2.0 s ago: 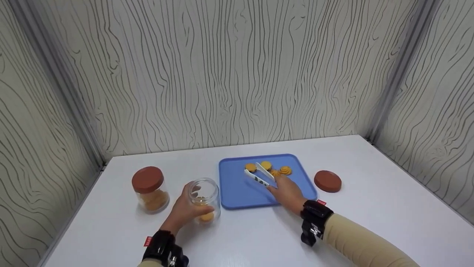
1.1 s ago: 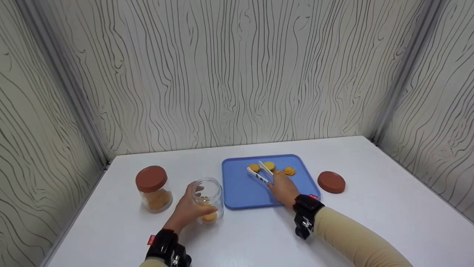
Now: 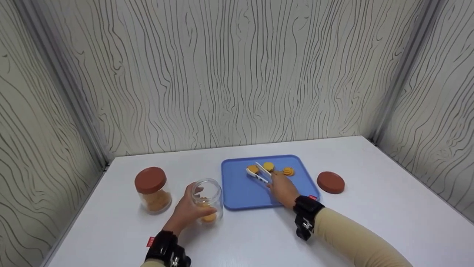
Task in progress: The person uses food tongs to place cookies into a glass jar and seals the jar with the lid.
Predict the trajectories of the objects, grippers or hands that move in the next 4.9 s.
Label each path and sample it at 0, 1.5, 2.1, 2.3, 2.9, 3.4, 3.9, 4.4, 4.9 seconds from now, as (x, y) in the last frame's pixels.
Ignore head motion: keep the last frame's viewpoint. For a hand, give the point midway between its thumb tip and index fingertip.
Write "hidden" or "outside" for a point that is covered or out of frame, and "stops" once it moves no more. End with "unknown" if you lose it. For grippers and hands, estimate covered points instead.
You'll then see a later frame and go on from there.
white food tongs: (261, 174) (269, 177) (269, 179) (268, 179) (259, 178) (246, 180) (234, 185) (226, 190) (222, 192)
round golden cookie: (253, 169) (258, 171) (257, 172) (255, 172) (244, 171) (231, 174) (217, 177) (210, 184) (206, 187)
right hand: (274, 190) (284, 196) (284, 195) (283, 195) (276, 193) (263, 196) (252, 199) (244, 203) (240, 205)

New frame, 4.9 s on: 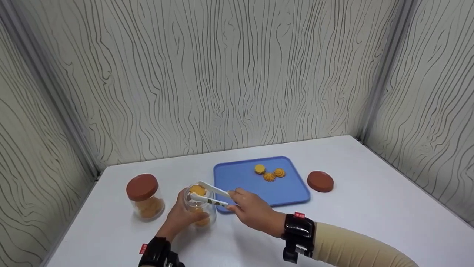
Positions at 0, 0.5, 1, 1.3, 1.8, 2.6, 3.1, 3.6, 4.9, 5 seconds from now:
white food tongs: (213, 195) (212, 194) (228, 192) (234, 191) (245, 191) (258, 189) (263, 188) (267, 188) (279, 184) (280, 184)
right hand: (231, 206) (231, 205) (245, 204) (251, 204) (262, 204) (273, 203) (278, 202) (283, 202) (294, 200) (295, 200)

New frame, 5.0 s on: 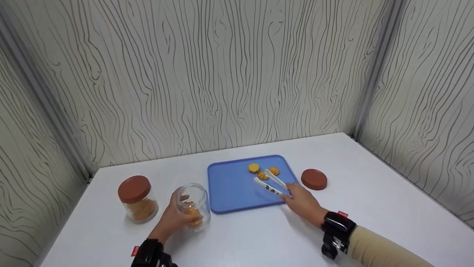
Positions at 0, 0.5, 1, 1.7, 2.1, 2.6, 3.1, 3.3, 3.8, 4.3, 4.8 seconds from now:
white food tongs: (274, 183) (275, 183) (275, 181) (273, 180) (272, 179) (272, 177) (269, 177) (267, 177) (259, 175) (245, 178) (229, 183)
ridged orange swirl cookie: (263, 175) (263, 175) (263, 175) (263, 175) (263, 174) (262, 173) (258, 171) (256, 171) (246, 169) (229, 173) (212, 179)
right hand: (289, 199) (289, 197) (289, 196) (287, 196) (284, 194) (285, 194) (285, 191) (283, 191) (277, 189) (263, 191) (248, 195)

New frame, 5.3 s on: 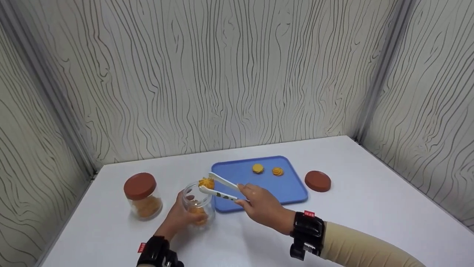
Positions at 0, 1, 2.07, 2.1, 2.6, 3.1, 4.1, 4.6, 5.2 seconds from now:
white food tongs: (223, 188) (219, 189) (281, 176) (281, 176) (288, 176) (289, 175) (287, 175) (287, 176) (283, 177)
right hand: (242, 199) (237, 200) (296, 190) (297, 190) (303, 191) (302, 193) (300, 192) stops

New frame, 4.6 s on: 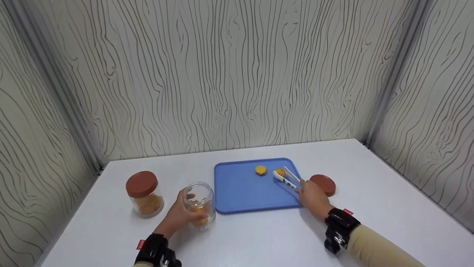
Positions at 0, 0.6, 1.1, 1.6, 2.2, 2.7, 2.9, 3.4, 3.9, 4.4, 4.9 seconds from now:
white food tongs: (290, 179) (286, 180) (277, 182) (269, 183) (250, 185) (234, 188) (228, 188) (218, 191) (218, 189) (244, 187) (262, 185)
orange swirl cookie: (279, 173) (274, 172) (263, 174) (254, 176) (234, 178) (217, 181) (212, 182) (201, 184) hidden hidden hidden
right hand: (304, 195) (300, 195) (292, 197) (286, 199) (267, 200) (252, 201) (246, 202) (237, 203) (236, 201) (261, 200) (278, 200)

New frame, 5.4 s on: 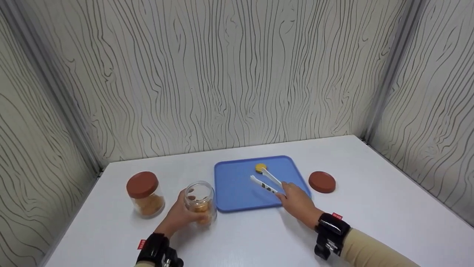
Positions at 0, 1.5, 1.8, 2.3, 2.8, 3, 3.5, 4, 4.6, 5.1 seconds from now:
white food tongs: (269, 182) (272, 175) (269, 174) (269, 174) (272, 174) (271, 176) (270, 178) (259, 179) (239, 183) (225, 189)
round yellow cookie: (261, 168) (261, 168) (260, 168) (260, 168) (261, 166) (260, 168) (256, 169) (244, 171) (223, 175) (207, 181)
right hand: (285, 196) (285, 193) (283, 190) (282, 191) (286, 189) (287, 190) (284, 192) (275, 193) (257, 196) (244, 202)

